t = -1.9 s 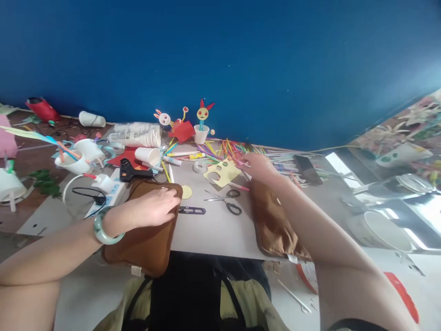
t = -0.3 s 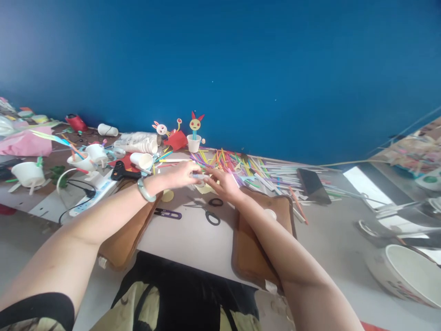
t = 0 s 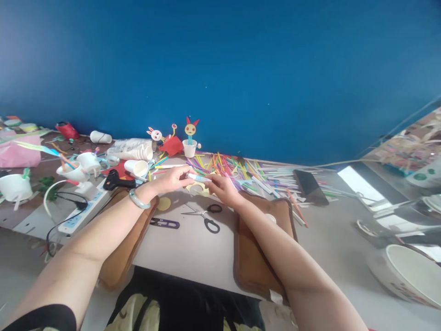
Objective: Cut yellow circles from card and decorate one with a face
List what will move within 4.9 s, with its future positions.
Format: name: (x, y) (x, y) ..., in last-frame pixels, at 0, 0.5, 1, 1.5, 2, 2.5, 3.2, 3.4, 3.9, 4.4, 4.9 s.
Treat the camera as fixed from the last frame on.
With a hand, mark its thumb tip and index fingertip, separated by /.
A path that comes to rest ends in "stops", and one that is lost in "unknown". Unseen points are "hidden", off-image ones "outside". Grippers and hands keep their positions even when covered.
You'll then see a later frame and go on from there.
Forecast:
white and blue glue tube: (200, 179) (200, 182) (205, 175) (205, 177) (204, 179) (212, 188) (212, 220) (224, 218) (214, 211) (229, 194) (227, 175)
yellow card with cut-out holes: (200, 188) (200, 188) (200, 188) (200, 188) (200, 188) (201, 185) (208, 184) (208, 184) (213, 163) (223, 166) (227, 164)
yellow card circle: (164, 203) (164, 203) (164, 203) (164, 203) (164, 203) (164, 203) (170, 207) (180, 210) (187, 210) stops
left hand: (196, 181)/(198, 177) (196, 176)/(197, 181) (176, 184)/(178, 183) (163, 195)/(167, 199) (164, 191)/(165, 196) (165, 193)/(165, 197) (168, 200)/(172, 201) (179, 205)/(185, 206) (159, 167)/(162, 166) (165, 167)/(169, 169) (166, 168)/(166, 171)
right hand: (205, 182)/(202, 182) (202, 187)/(200, 184) (207, 181)/(206, 177) (206, 182)/(206, 178) (205, 184)/(206, 180) (208, 191)/(209, 189) (214, 223)/(219, 222) (225, 222)/(227, 218) (215, 214)/(220, 213) (227, 196)/(229, 198) (224, 177)/(228, 179)

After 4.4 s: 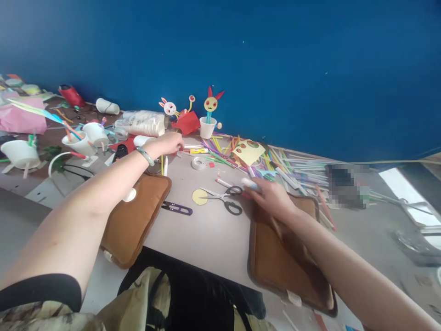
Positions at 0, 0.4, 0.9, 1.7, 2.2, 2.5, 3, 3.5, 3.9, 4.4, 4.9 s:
white and blue glue tube: (250, 185) (250, 163) (243, 171) (234, 183) (233, 187) (235, 188) (234, 191) (231, 193) (234, 190) (241, 184) (241, 182)
yellow card with cut-out holes: (248, 152) (251, 150) (270, 161) stops
yellow card circle: (200, 197) (200, 197) (200, 197) (200, 197) (200, 197) (200, 197) (200, 197) (200, 197) (200, 197) (213, 196) (213, 196)
black-handled scissors: (224, 197) (224, 197) (224, 197) (224, 197) (224, 197) (224, 197) (224, 197) (219, 198) (222, 199) (228, 191) (229, 189)
left hand: (178, 147)/(182, 150) (179, 148)/(178, 152) (179, 147)/(179, 150) (179, 146)/(178, 148) (176, 146)/(176, 149) (178, 144)/(178, 147) (180, 149)/(180, 150) (187, 197)/(186, 200) (187, 203)/(187, 207) (200, 204)/(200, 209) (197, 202)/(202, 207)
right hand: (248, 187)/(250, 189) (245, 165)/(250, 168) (241, 174)/(243, 177) (229, 185)/(232, 189) (229, 188)/(233, 193) (229, 189)/(234, 195) (228, 193)/(232, 197) (225, 200)/(227, 197) (226, 202)/(236, 199) (233, 194)/(242, 193) (236, 191)/(242, 189)

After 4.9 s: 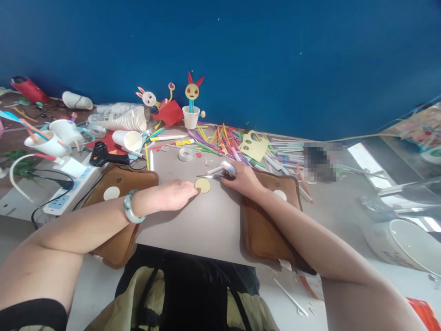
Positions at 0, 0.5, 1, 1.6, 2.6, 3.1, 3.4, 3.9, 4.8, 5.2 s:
white and blue glue tube: (229, 168) (222, 169) (218, 172) hidden (226, 169) (211, 201) (208, 208) (173, 209) (198, 170) (202, 167)
black-handled scissors: (217, 177) (215, 172) (212, 175) (207, 175) stops
purple thread snips: (170, 202) (170, 202) (170, 202) (170, 202) (170, 202) (170, 202) (170, 202) (164, 200) (185, 175) (184, 175)
tiny red paper piece: hidden hidden hidden hidden (201, 174) (205, 179) (198, 169) (188, 152) (183, 144) (184, 146)
left hand: (188, 193)/(193, 197) (190, 194)/(192, 198) (190, 194)/(193, 198) (193, 189)/(201, 189) (203, 175)/(201, 173) (205, 175)/(203, 185) (199, 166)/(196, 173) (188, 150)/(185, 157) (182, 143)/(179, 150) (183, 144)/(180, 151)
right hand: (225, 178)/(230, 175) (224, 177)/(225, 176) (221, 179)/(218, 179) unknown

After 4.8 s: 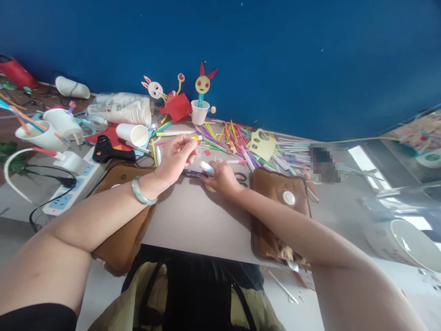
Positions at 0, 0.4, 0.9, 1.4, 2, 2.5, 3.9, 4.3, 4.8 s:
white and blue glue tube: (207, 168) (213, 166) (241, 168) (236, 170) (234, 172) (232, 165) (218, 168) (216, 165) (217, 164)
purple thread snips: (194, 174) (194, 174) (184, 169) stops
tiny red paper piece: (198, 143) (200, 144) (213, 162) (220, 174) (218, 175) (213, 166) hidden hidden hidden
left hand: (198, 141)/(194, 149) (198, 142)/(195, 149) (215, 161)/(209, 169) (220, 172)/(215, 178) (218, 174)/(215, 177) (215, 165)/(213, 169) (220, 165)/(216, 167) (218, 164)/(216, 166) (218, 162)/(216, 166)
right hand: (202, 177)/(206, 176) (203, 175)/(210, 172) (223, 169)/(230, 178) (220, 172)/(223, 181) (220, 174)/(224, 180) (235, 166)/(230, 167) (220, 184)/(225, 176) (224, 175)/(218, 178) (230, 172)/(218, 181)

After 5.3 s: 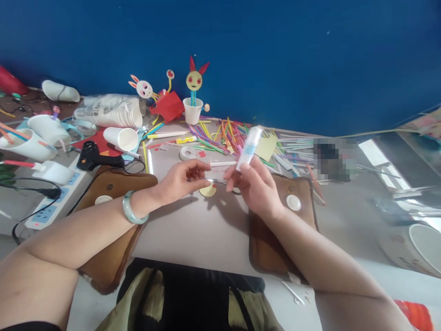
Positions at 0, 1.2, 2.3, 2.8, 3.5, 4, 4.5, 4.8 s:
white and blue glue tube: (249, 149) (220, 174) (240, 181) (238, 177) (239, 171) (232, 172) (226, 181) (226, 184)
tiny red paper piece: hidden hidden (213, 185) (212, 184) (212, 184) (205, 170) (204, 169) (205, 173)
left hand: (210, 183)/(209, 171) (199, 190)/(202, 194) (214, 185)/(211, 189) (214, 182)/(207, 189) (211, 183)/(207, 186) (204, 170)/(201, 175) (203, 169)/(203, 173) (205, 172)/(205, 176)
right hand: (239, 163)/(234, 166) (219, 185)/(218, 182) (213, 185)/(218, 187) (212, 186)/(220, 189) (213, 183)/(232, 185) (224, 174)/(225, 182) (225, 185)/(228, 178) (223, 187)/(225, 180)

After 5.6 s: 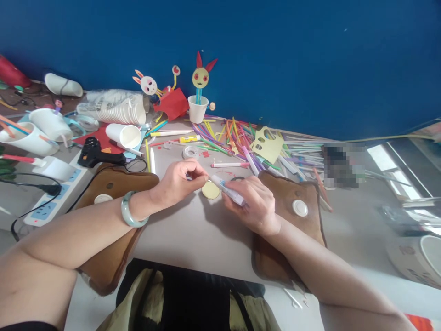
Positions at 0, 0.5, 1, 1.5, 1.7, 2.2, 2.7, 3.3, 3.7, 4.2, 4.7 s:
white and blue glue tube: (227, 190) (236, 180) (233, 183) (230, 189) (229, 189) (224, 195) (226, 193) (221, 197) (225, 196) (221, 196) (220, 198)
left hand: (207, 177)/(205, 182) (210, 173)/(211, 175) (211, 180)/(213, 176) (209, 181)/(213, 181) (209, 179)/(211, 181) (206, 179)/(206, 184) (207, 179)/(208, 183) stops
right hand: (224, 192)/(223, 187) (234, 182)/(236, 176) (228, 184)/(232, 178) (224, 190)/(227, 184) (224, 190)/(226, 184) (220, 197)/(220, 190) (225, 198)/(220, 188) (222, 201)/(214, 193) (225, 199)/(218, 192) (223, 199)/(213, 193) (221, 200)/(214, 196)

